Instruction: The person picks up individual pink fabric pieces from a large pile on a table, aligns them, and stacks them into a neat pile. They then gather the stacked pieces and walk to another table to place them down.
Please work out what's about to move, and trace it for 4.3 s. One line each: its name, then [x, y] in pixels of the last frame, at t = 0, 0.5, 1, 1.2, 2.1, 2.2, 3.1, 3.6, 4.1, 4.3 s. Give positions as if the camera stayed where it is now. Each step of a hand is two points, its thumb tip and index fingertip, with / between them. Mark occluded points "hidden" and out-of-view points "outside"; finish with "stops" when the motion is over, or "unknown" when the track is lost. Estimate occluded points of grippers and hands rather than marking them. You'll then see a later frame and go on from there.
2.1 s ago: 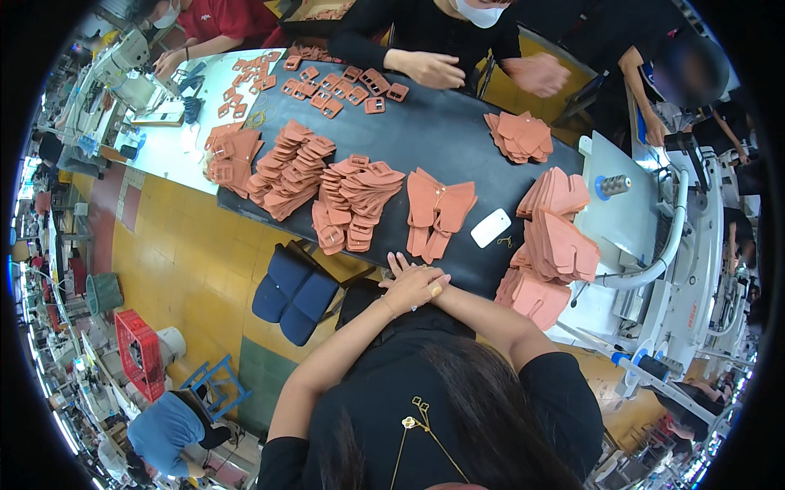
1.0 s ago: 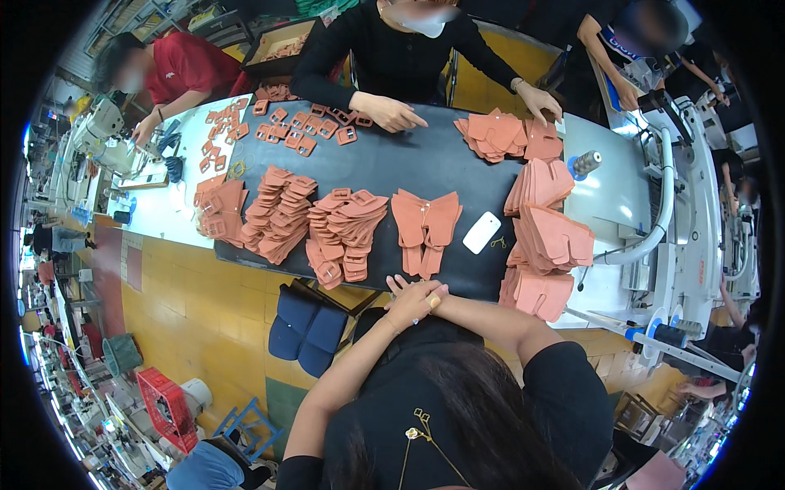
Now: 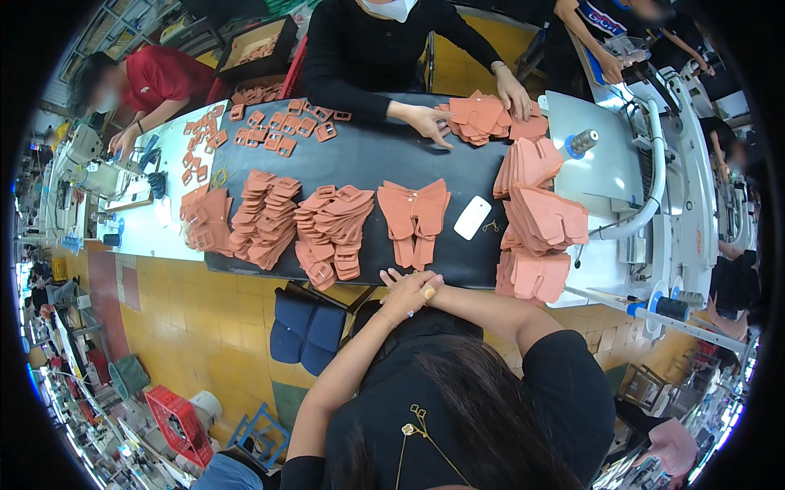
left hand: [439, 280]/[437, 280] [438, 278]/[436, 279] [437, 278]/[435, 280] [436, 278]/[435, 278] [425, 275]/[409, 251] [429, 281]/[416, 253] [432, 291]/[425, 260] [433, 293]/[425, 264] [433, 293]/[425, 267] [432, 292]/[423, 270]
right hand: [406, 265]/[390, 263] [401, 265]/[388, 261] [397, 271]/[386, 265] [394, 274]/[384, 267] [464, 278]/[467, 272] [518, 229]/[514, 217] [564, 197]/[555, 169] [554, 219]/[551, 211] [547, 197]/[544, 191] [516, 212]/[504, 197]

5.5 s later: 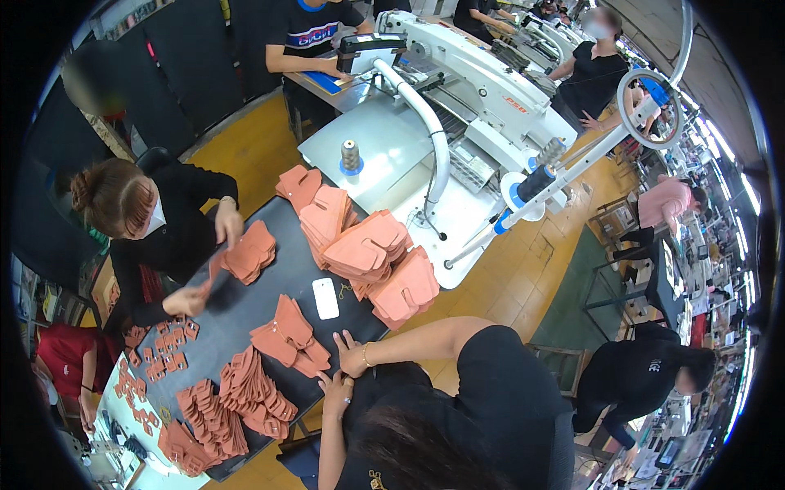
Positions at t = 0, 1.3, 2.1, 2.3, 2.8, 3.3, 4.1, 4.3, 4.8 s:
left hand: [350, 377]/[343, 369] [360, 374]/[354, 374] [366, 370]/[348, 369] [368, 368]/[350, 367] [368, 367]/[352, 365] [367, 365]/[351, 364] [367, 364]/[354, 362] [367, 364]/[355, 363] [370, 364]/[360, 358]
right hand: [354, 372]/[346, 359] [357, 375]/[343, 356] [363, 367]/[350, 349] [367, 366]/[353, 347] [368, 367]/[353, 346] [364, 362]/[360, 351] [326, 307]/[316, 290] [363, 352]/[351, 336] [348, 351]/[354, 348]

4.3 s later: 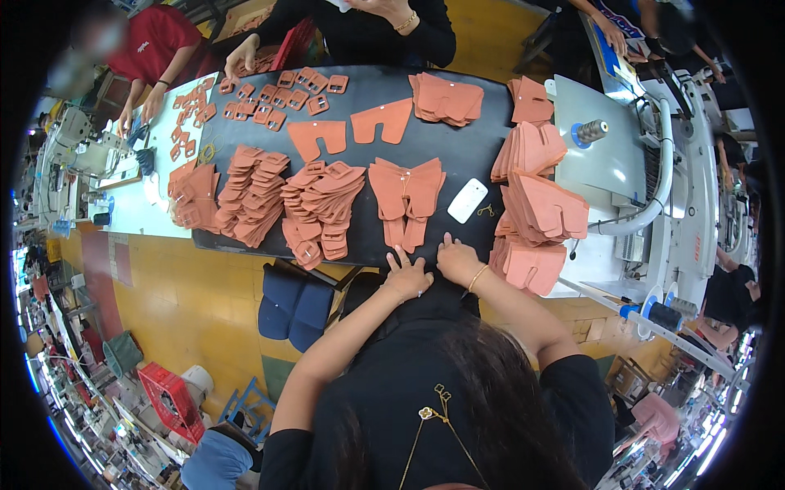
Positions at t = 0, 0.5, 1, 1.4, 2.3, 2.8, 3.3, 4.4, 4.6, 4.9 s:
pink slotted fabric piece: [406, 191] [406, 191] [406, 191] [406, 191] [407, 187] [407, 187] [407, 192] [415, 204] stops
left hand: [430, 276]/[418, 263] [428, 276]/[423, 262] [430, 275]/[424, 260] [430, 277]/[426, 263] [426, 291]/[423, 262] [405, 317]/[399, 298] [355, 325]/[349, 315] [375, 302]/[371, 293] [422, 330]/[413, 317] [458, 348]/[451, 333]
right hand: [441, 265]/[445, 243] [431, 253]/[437, 254] [414, 215]/[417, 208] [408, 221]/[400, 203] [407, 233]/[399, 210] [414, 195]/[424, 196] [400, 218]/[407, 199] [459, 365]/[459, 362] [457, 392]/[454, 393] [466, 414]/[465, 414]

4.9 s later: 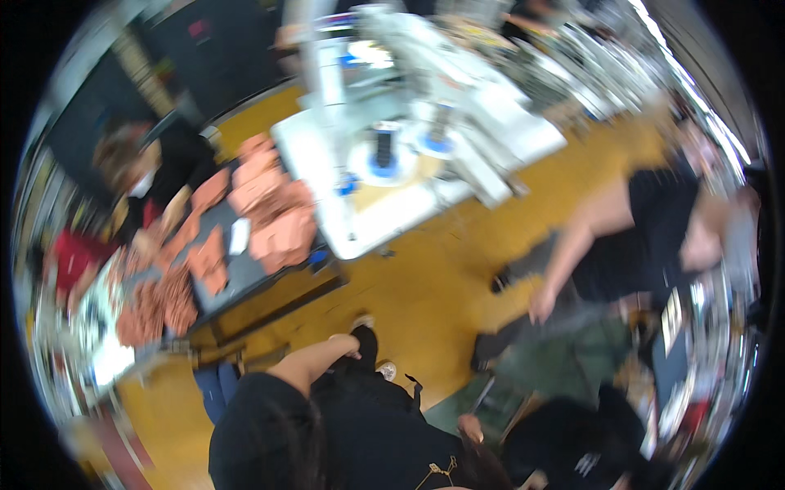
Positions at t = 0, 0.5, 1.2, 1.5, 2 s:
left hand: [361, 360]/[351, 353] [379, 313]/[379, 315] [385, 298]/[373, 302] [395, 304]/[387, 308] [514, 270]/[504, 267]
right hand: [456, 422]/[457, 422] [458, 289]/[459, 292] [471, 278]/[471, 284] [489, 314]/[487, 320] [558, 327]/[553, 331]

